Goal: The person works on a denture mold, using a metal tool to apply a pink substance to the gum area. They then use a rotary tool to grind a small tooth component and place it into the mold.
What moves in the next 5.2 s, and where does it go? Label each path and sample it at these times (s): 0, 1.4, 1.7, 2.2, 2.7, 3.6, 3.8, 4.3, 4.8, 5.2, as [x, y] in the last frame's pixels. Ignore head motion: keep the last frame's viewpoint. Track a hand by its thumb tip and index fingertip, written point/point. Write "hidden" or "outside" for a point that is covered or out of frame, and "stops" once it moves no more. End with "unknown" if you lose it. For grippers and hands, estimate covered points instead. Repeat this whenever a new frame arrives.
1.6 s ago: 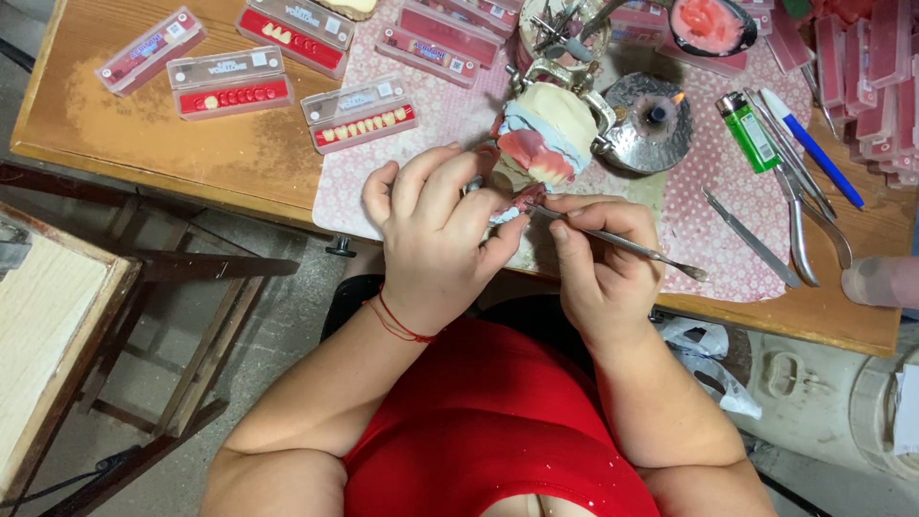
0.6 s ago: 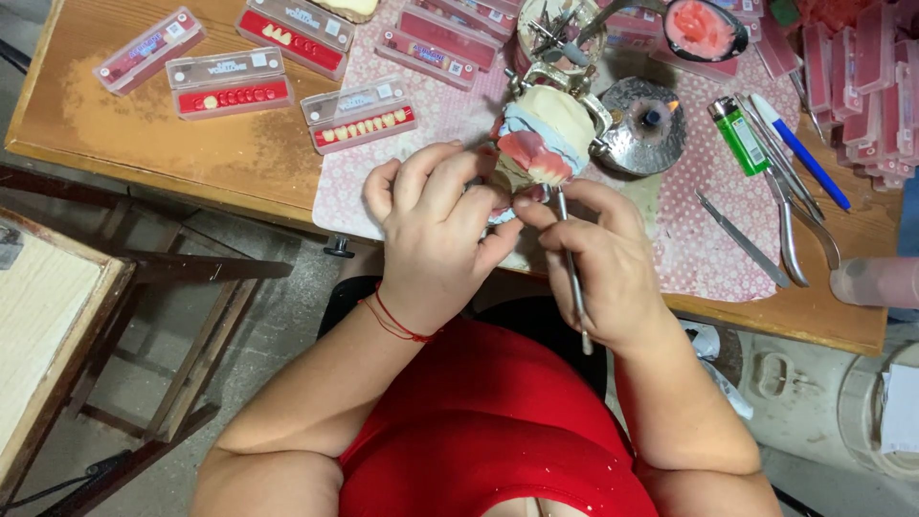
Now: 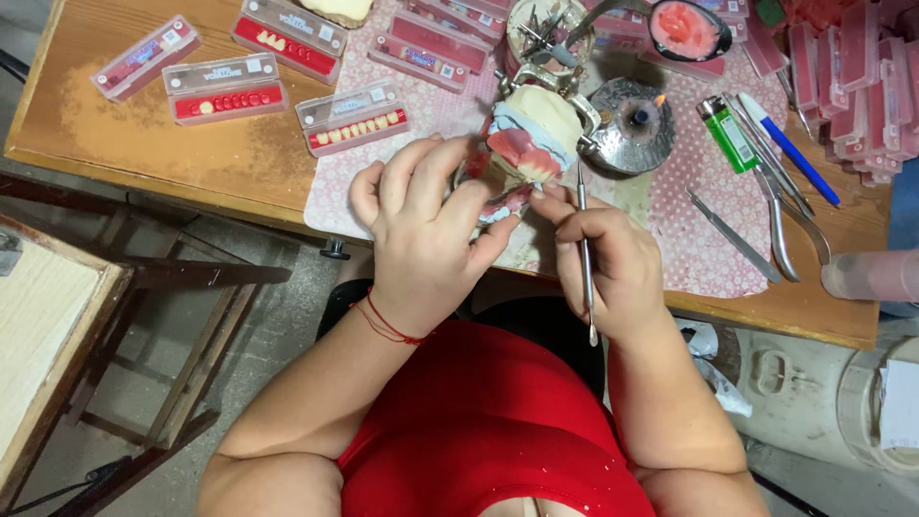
metal wax spatula: [586, 256] [574, 267] [573, 265] [572, 261] [563, 261] [568, 222] stops
left hand: [515, 204]/[480, 199] [505, 209]/[497, 211] [510, 216]/[494, 211] [507, 217]/[493, 206] [503, 217]/[493, 208] [507, 215]/[492, 207] [505, 212]/[491, 207] [505, 212]/[491, 207] [507, 205]/[481, 215] [508, 208]/[480, 217]
right hand: [566, 233]/[568, 240] [558, 240]/[558, 256] [558, 239]/[557, 255] [551, 242]/[558, 253] [539, 252]/[550, 257] [525, 206]/[562, 210] stops

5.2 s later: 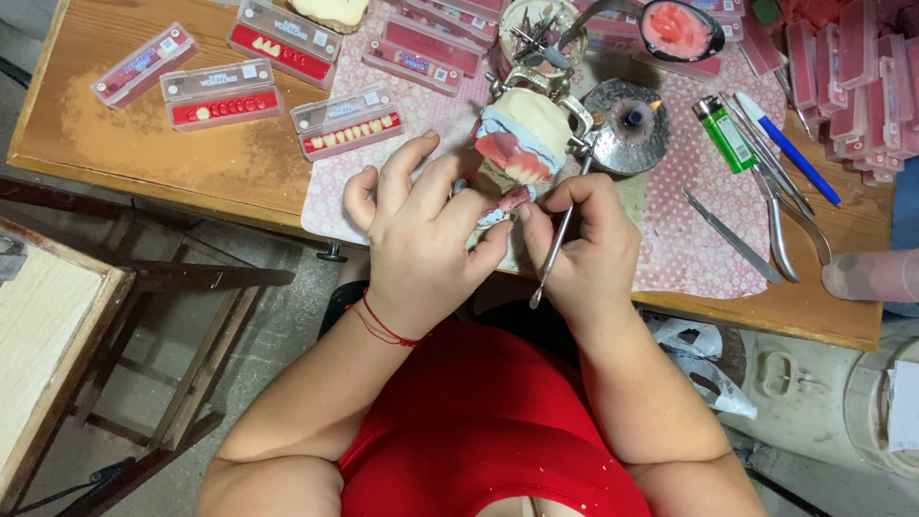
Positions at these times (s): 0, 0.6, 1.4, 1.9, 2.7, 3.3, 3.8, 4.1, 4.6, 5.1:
metal wax spatula: [564, 223] [557, 220] [618, 233] [720, 225] [721, 246] [730, 230] [701, 221] [666, 224] stops
denture mold on hinged metal articulator: [518, 148] [515, 149] [517, 148] [529, 151] [513, 116] [530, 122] [522, 130] [535, 131] [563, 129] [563, 129]
clear case with a row of denture teeth: [346, 122] [346, 122] [346, 122] [346, 122] [346, 122] [346, 122] [346, 122] [346, 122] [346, 122] [328, 152]
left hand: [503, 207]/[475, 215] [504, 212]/[476, 220] [507, 216]/[483, 212] [494, 199]/[440, 168] [536, 102]/[545, 42] [574, 115]/[581, 48] [573, 125]/[591, 58] [562, 128]/[576, 60] [349, 149]/[374, 142] [292, 178]/[306, 160]
right hand: [525, 207]/[556, 211] [521, 204]/[551, 211] [600, 198]/[597, 188] [705, 226]/[727, 209] [718, 232]/[703, 223] [735, 226]/[715, 209] [711, 245]/[696, 225] [702, 242]/[679, 232] [737, 244]/[720, 218] [320, 244]/[368, 207]

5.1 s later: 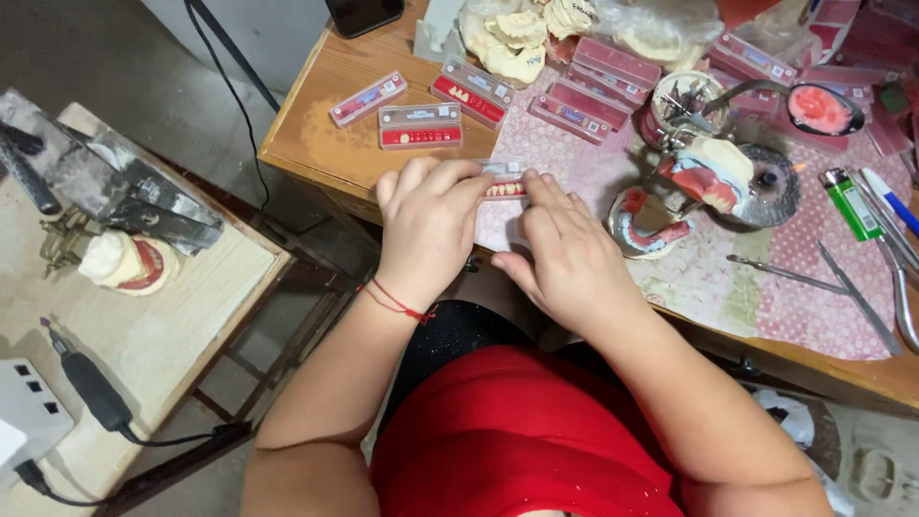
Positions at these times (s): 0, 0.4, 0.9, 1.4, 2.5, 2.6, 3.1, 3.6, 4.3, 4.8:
black rotary handpiece with pink bur: [90, 385] [90, 385] [90, 385] [90, 385] [90, 385] [90, 385] [58, 380] [246, 360] [307, 353] [337, 344]
left hand: [478, 198]/[493, 186] [493, 176]/[494, 185] [505, 170]/[506, 178] [503, 180]/[500, 183] [350, 389]/[356, 375] [312, 414]/[312, 400] [118, 378]/[122, 376] [193, 437]/[191, 427] [115, 400]/[111, 398] [273, 384]/[268, 375]
right hand: [492, 252]/[531, 228] [491, 254]/[525, 240] [497, 257]/[525, 242] [498, 257]/[527, 242] [399, 346]/[399, 351] [352, 374]/[356, 378] [286, 369]/[300, 368] [219, 350]/[219, 355] [281, 337]/[285, 344] [306, 360]/[316, 366]

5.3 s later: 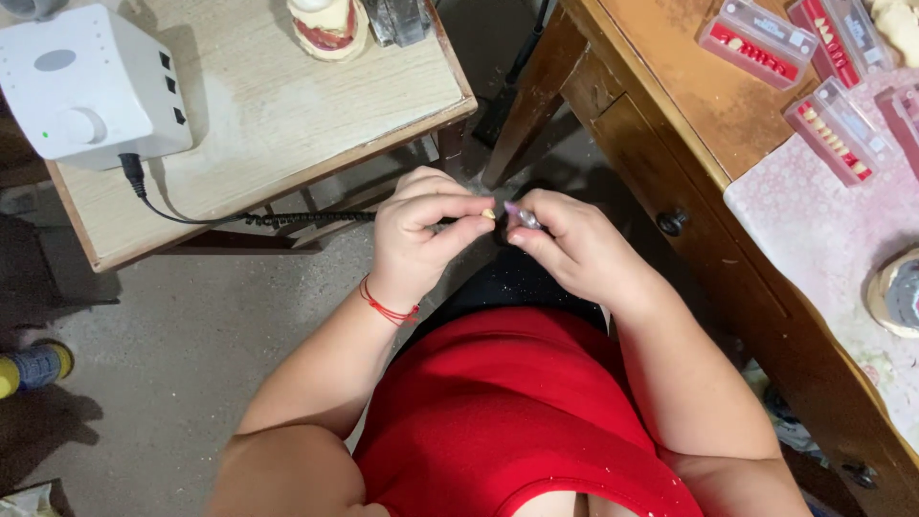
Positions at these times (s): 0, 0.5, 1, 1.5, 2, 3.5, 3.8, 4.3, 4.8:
small denture tooth: [488, 214] [495, 221] [496, 225] [501, 223] [502, 221] stops
left hand: [495, 218]/[492, 204] [503, 226]/[498, 212] [505, 229]/[496, 216] [508, 225]/[501, 216] [509, 224]/[501, 217] [508, 226]/[501, 217] [508, 222]/[505, 215] stops
right hand: [507, 227]/[513, 222] [489, 237]/[525, 236] [493, 237]/[524, 241] [502, 235]/[527, 236] [503, 235]/[528, 236] [503, 236]/[525, 237] [502, 230]/[524, 241] [508, 227]/[530, 234] [506, 224]/[524, 242]

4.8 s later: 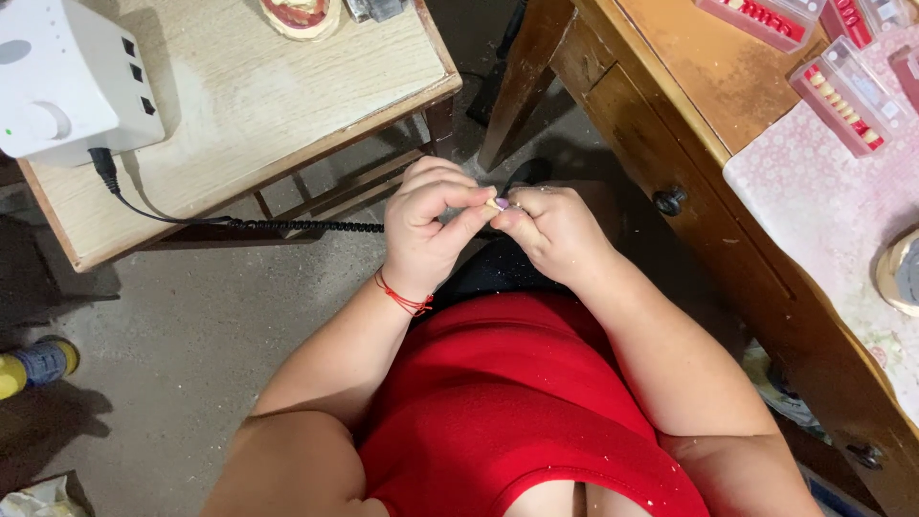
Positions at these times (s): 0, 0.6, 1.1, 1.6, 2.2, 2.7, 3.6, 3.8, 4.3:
right hand: [492, 209]/[513, 226] [493, 213]/[521, 222] [494, 216]/[517, 221] [492, 217]/[528, 215] [494, 218]/[520, 215] [493, 214]/[518, 223] [497, 208]/[519, 220] [496, 207]/[517, 220] [497, 206]/[512, 224]

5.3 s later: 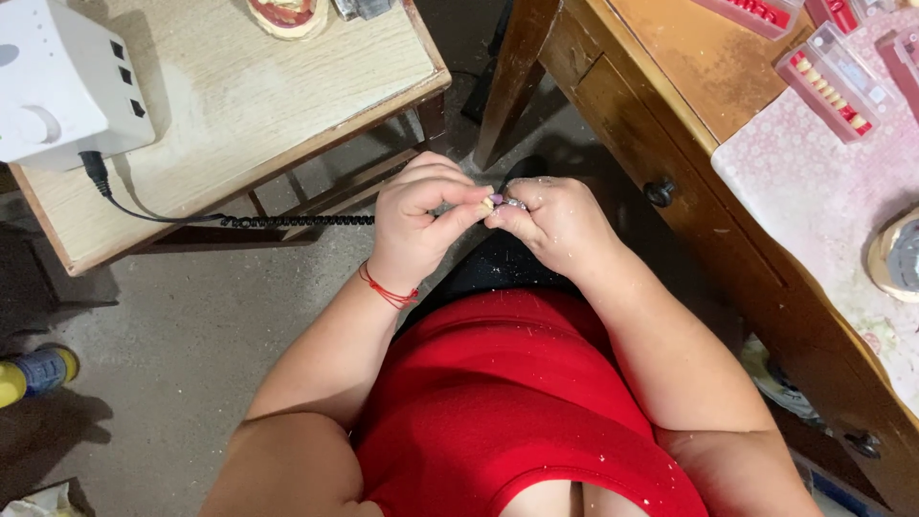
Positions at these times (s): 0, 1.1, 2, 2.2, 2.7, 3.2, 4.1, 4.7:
small denture tooth: [488, 203] [488, 200] [487, 195] [488, 197] [489, 197] [489, 201] [499, 193] [499, 186]
black rotary handpiece with pink bur: [515, 203] [515, 202] [514, 203] [515, 202] [516, 201] [519, 198] [551, 196] [548, 188]
left hand: [490, 201]/[487, 193] [495, 201]/[488, 191] [490, 198]/[484, 191] [490, 196]/[486, 190] [492, 197]/[486, 190] [493, 198]/[490, 190] [500, 196]/[500, 188] [498, 190]/[504, 178]
right hand: [487, 210]/[514, 216] [490, 208]/[513, 217] [491, 206]/[512, 217] [493, 205]/[514, 214] [491, 208]/[516, 207] [488, 213]/[523, 205] [504, 191]/[505, 191] [505, 185]/[507, 184]

